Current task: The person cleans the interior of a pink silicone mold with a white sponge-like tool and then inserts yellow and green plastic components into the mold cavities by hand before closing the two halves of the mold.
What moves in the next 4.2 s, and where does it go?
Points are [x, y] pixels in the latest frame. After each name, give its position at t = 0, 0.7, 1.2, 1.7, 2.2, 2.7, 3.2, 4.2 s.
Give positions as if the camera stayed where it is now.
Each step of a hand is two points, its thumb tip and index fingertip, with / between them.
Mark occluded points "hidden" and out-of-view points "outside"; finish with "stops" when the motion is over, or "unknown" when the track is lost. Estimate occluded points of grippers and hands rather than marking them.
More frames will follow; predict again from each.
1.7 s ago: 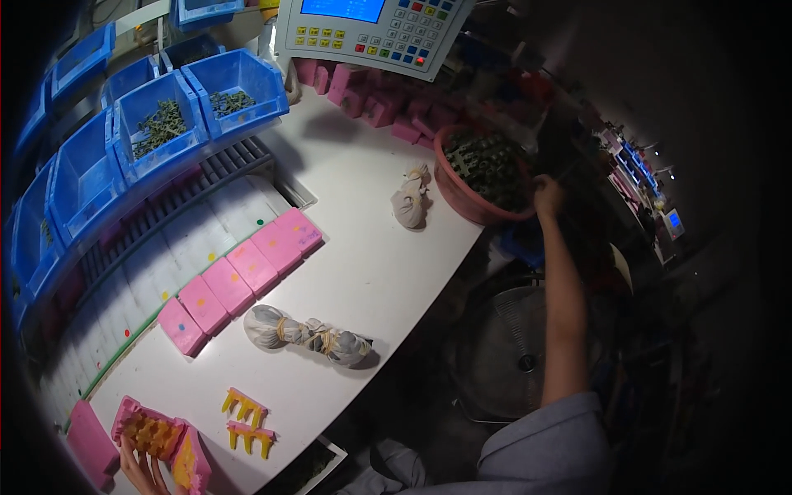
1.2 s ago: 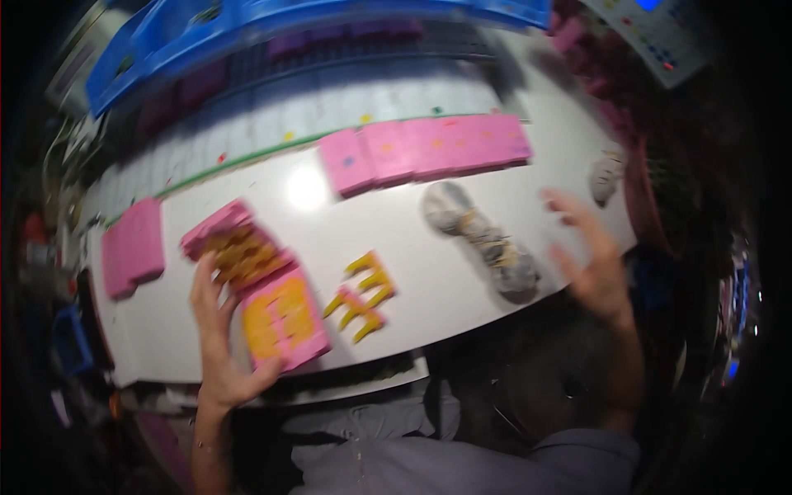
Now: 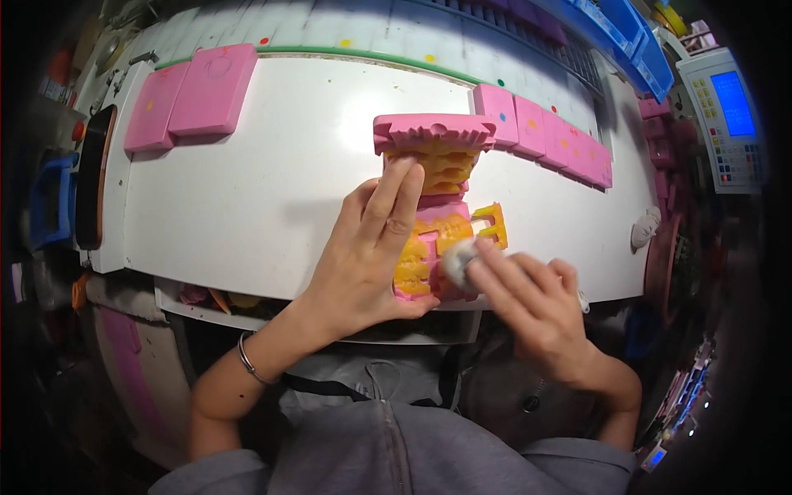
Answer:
pink silicone mold with yellow interior: [436, 208] [439, 194] [439, 210] [439, 193] [439, 197] [437, 203] [436, 205] [432, 233]
white tied cloth dusting pouch: [476, 266] [486, 244] [487, 280] [525, 138] [492, 153] [486, 154] [537, 135] [570, 234]
yellow three-pronged insert: [490, 226] [490, 226] [490, 226] [490, 226] [490, 226] [490, 226] [490, 226] [498, 211]
left hand: [427, 295]/[417, 165] [426, 293]/[415, 165] [425, 303]/[416, 174] [448, 246]/[400, 96] [443, 252]/[405, 118] [437, 244]/[372, 96] [440, 251]/[385, 103] [425, 287]/[398, 134]
right hand: [500, 310]/[475, 272] [463, 278]/[436, 236] [467, 317]/[439, 280] [531, 188]/[516, 129] [480, 173]/[455, 124] [456, 183]/[422, 140] [546, 180]/[527, 122] [504, 217]/[506, 191]

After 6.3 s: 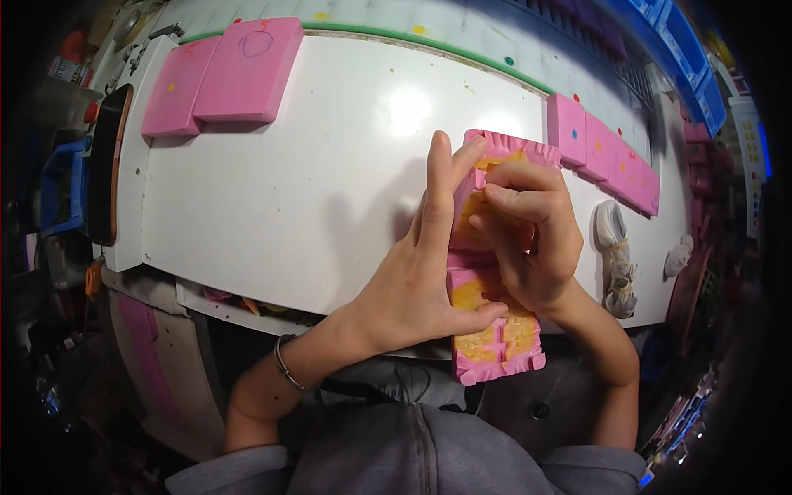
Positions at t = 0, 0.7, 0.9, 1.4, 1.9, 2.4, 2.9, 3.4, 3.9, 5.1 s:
pink silicone mold with yellow interior: [495, 260] [499, 264] [498, 260] [495, 266] [504, 270] [500, 275] [501, 275] [497, 276] [499, 256] [495, 277]
yellow three-pronged insert: [476, 202] [482, 214] [482, 213] [484, 217] [498, 234] [490, 236] [497, 237] [480, 242] [486, 226] [488, 236]
left hand: [498, 306]/[433, 129] [466, 226]/[470, 193] [461, 223]/[466, 197] [456, 236]/[453, 211] [483, 236]/[483, 204] [487, 247]/[482, 204] [473, 232]/[474, 176] [459, 245]/[459, 192] [475, 244]/[473, 204] [446, 254]/[459, 184]
right hand: [485, 206]/[497, 189] [486, 208]/[497, 191] [517, 193]/[526, 159] [525, 198]/[548, 149] [536, 207]/[554, 177] [538, 209]/[544, 182] [541, 213]/[543, 189] [538, 213]/[539, 189] [484, 220]/[508, 172] [468, 248]/[506, 187]

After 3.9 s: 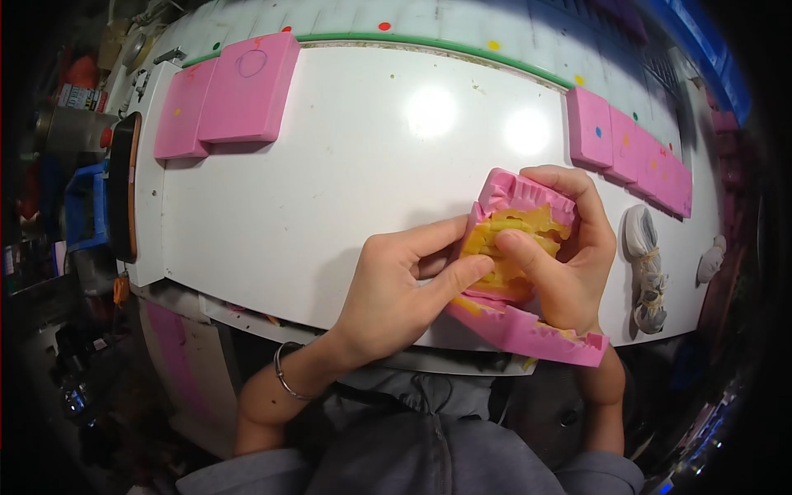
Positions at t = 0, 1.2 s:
pink silicone mold with yellow interior: [514, 275] [506, 299]
left hand: [486, 262]/[487, 216] [455, 273]/[466, 199]
right hand: [496, 236]/[524, 181] [478, 267]/[518, 200]

